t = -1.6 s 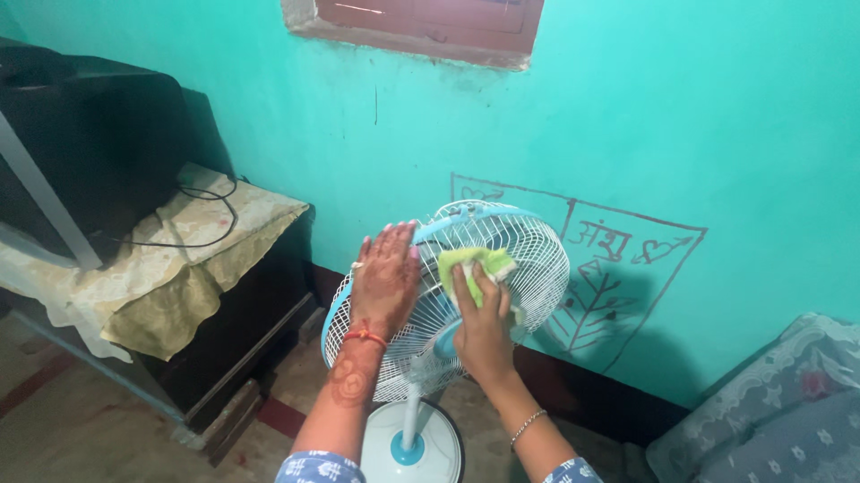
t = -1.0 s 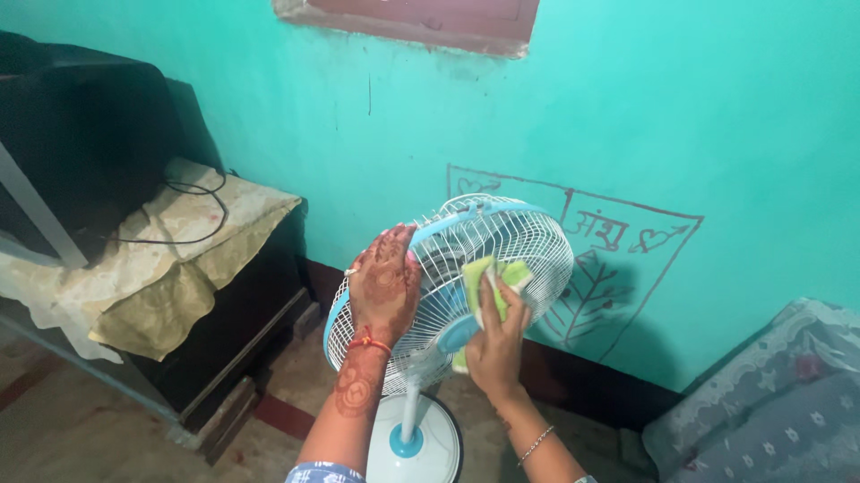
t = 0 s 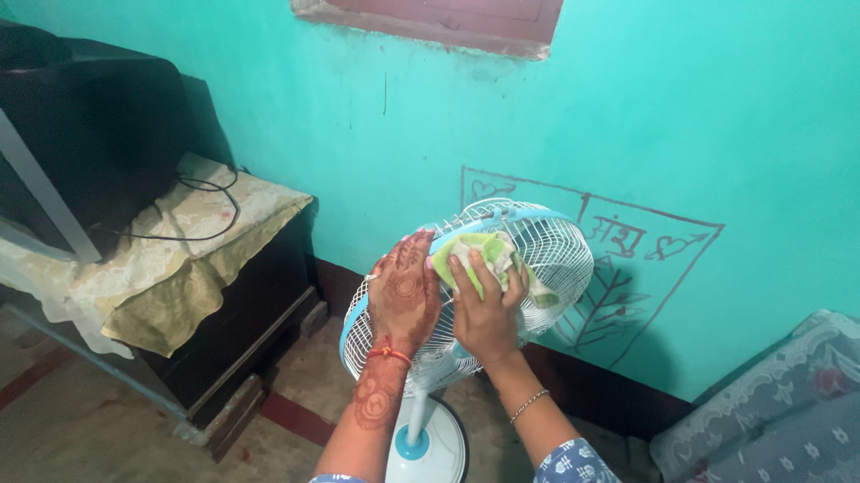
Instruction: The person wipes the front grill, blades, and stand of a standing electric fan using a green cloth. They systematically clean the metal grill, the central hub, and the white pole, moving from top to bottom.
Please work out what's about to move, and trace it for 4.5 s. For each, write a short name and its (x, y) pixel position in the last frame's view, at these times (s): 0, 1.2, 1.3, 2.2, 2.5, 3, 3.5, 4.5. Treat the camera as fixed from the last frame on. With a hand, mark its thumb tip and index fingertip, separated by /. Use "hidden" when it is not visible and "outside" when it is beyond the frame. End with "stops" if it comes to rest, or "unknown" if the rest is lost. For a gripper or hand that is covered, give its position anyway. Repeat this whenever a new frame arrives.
green and white cloth: (484, 262) (488, 301) (488, 304) (462, 262) (465, 270) (476, 303) (473, 318) (462, 325)
left hand: (429, 261)/(430, 232) (427, 256)/(426, 229) (427, 256)/(427, 231) (409, 267)/(409, 242) (408, 255)/(414, 241) (405, 255)/(412, 242) (405, 255)/(411, 242) (404, 277)/(402, 264)
right hand: (459, 291)/(453, 263) (472, 321)/(460, 306) (474, 326)/(462, 310) (430, 293)/(422, 260) (447, 301)/(431, 276) (461, 321)/(448, 308) (472, 336)/(457, 327) (457, 337)/(449, 337)

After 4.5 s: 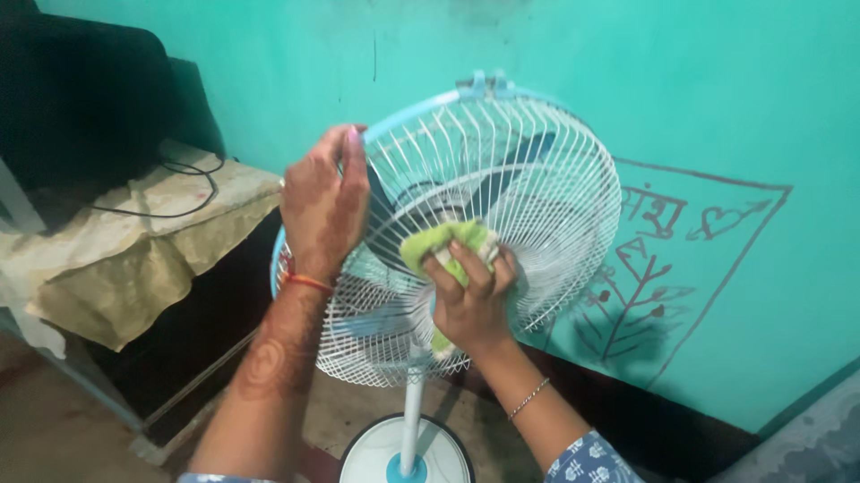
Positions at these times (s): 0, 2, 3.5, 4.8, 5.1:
green and white cloth: (450, 251) hidden (457, 147) hidden (398, 151)
left hand: (351, 129)/(359, 132) (387, 144)/(257, 50) (384, 151)/(243, 54) (364, 131)/(170, 50) (373, 161)/(229, 65)

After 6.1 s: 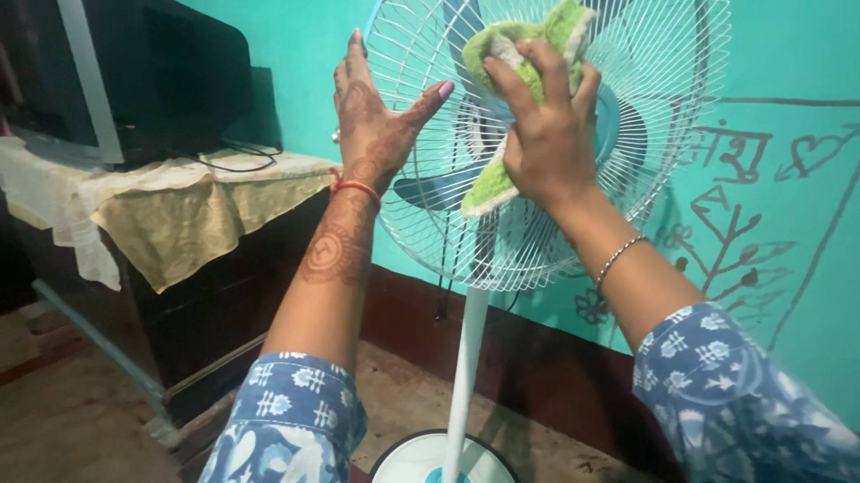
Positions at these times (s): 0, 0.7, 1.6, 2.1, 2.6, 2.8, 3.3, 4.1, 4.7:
green and white cloth: (528, 76) (467, 62) (509, 103) (563, 135) (462, 105) (441, 84) (459, 93) (520, 127) (442, 98)
left hand: (455, 92)/(351, 30) (443, 111)/(348, 51) (444, 101)/(344, 49) (446, 108)/(345, 52) (432, 132)/(347, 80) (419, 135)/(354, 80) (429, 140)/(353, 86) (425, 139)/(339, 83) (441, 170)/(355, 107)
right hand: (522, 120)/(491, 70) (422, 83)/(387, 46) (492, 163)/(468, 99) (556, 184)/(523, 135) (458, 106)/(402, 37) (398, 114)/(345, 63) (451, 125)/(401, 108) (521, 172)/(477, 136) (442, 155)/(397, 110)

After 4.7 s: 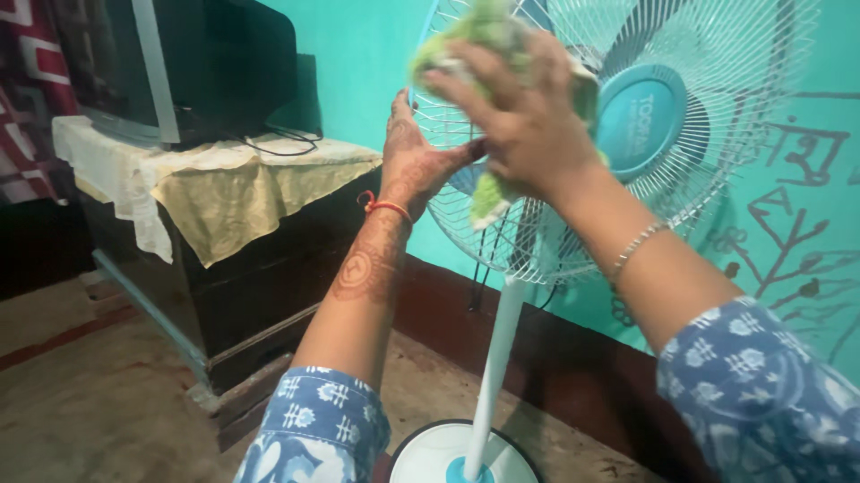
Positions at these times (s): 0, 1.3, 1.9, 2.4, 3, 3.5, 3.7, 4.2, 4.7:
green and white cloth: (494, 74) (512, 98) (544, 114) (588, 127) (502, 94) (466, 116) (476, 126) (531, 133) (561, 136)
left hand: (486, 149)/(402, 84) (478, 151)/(394, 94) (475, 151)/(390, 94) (471, 151)/(388, 92) (472, 156)/(400, 111) (453, 168)/(417, 128) (458, 166)/(410, 117) (463, 164)/(388, 121) (464, 164)/(390, 119)
right hand: (489, 133)/(449, 85) (493, 124)/(460, 111) (546, 150)/(501, 123) (591, 173)/(555, 135) (505, 150)/(467, 105) (447, 162)/(407, 136) (465, 166)/(431, 149) (531, 174)/(491, 150) (562, 179)/(524, 152)

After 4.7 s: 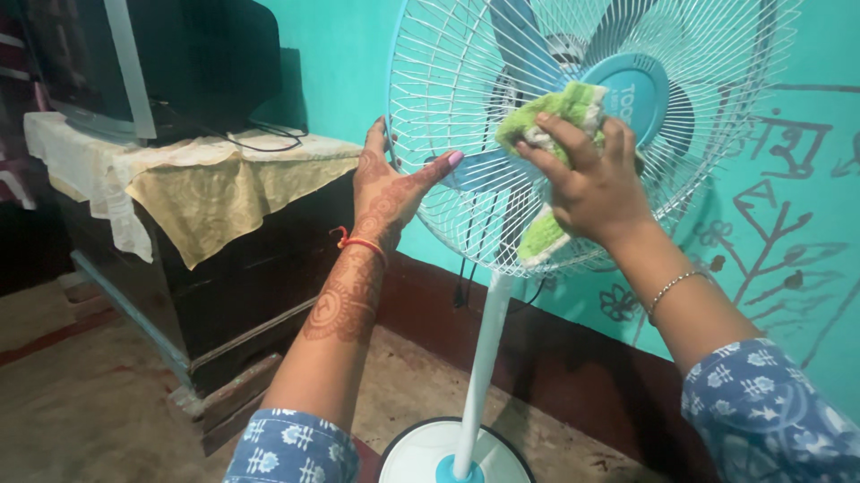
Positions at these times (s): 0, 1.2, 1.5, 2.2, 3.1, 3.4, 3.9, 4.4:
green and white cloth: (558, 134) (472, 164) (481, 166) (545, 158) (468, 186) (470, 184) (491, 180) (519, 179)
left hand: (462, 161)/(386, 115) (341, 120)/(391, 132) (340, 122)/(388, 133) (334, 124)/(384, 135) stops
right hand: (558, 178)/(521, 150) (455, 197)/(428, 191) (473, 200)/(450, 196) (542, 216)/(530, 180) (429, 246)/(425, 230) (436, 240)/(429, 222) (474, 237)/(443, 230) (503, 259)/(482, 213)

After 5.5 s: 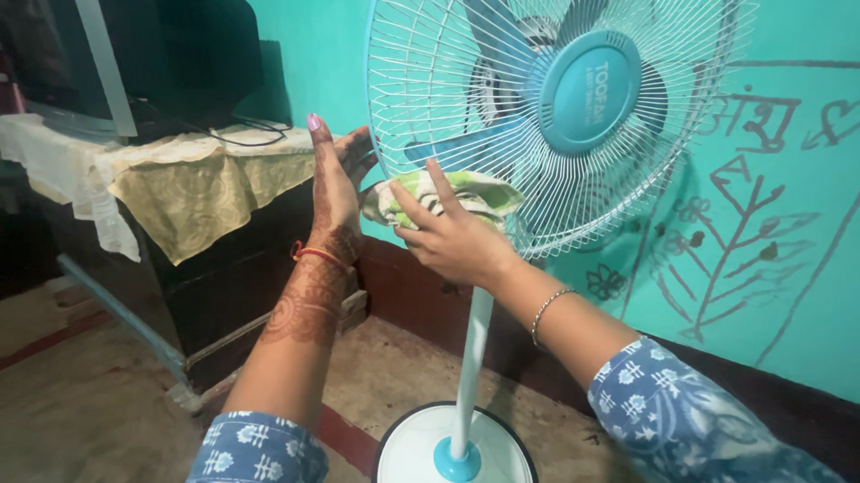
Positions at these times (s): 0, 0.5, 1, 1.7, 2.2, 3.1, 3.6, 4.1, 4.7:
green and white cloth: (446, 199) (471, 192) (511, 178) (558, 161) (516, 204) (473, 213) (475, 246) (482, 261) (558, 181)
left hand: (309, 121)/(369, 128) (316, 125)/(365, 129) (320, 126)/(360, 130) (462, 155)/(359, 144) (464, 157)/(385, 148) (402, 178)/(410, 203) (398, 174)/(419, 218) (398, 179)/(415, 225) (438, 189)/(402, 221)
right hand: (426, 255)/(418, 234) (474, 245)/(477, 240) (505, 216)/(482, 213) (532, 181)/(555, 136) (492, 226)/(515, 189) (451, 241)/(449, 208) (452, 258)/(441, 241) (473, 272)/(452, 257) (528, 199)/(559, 157)

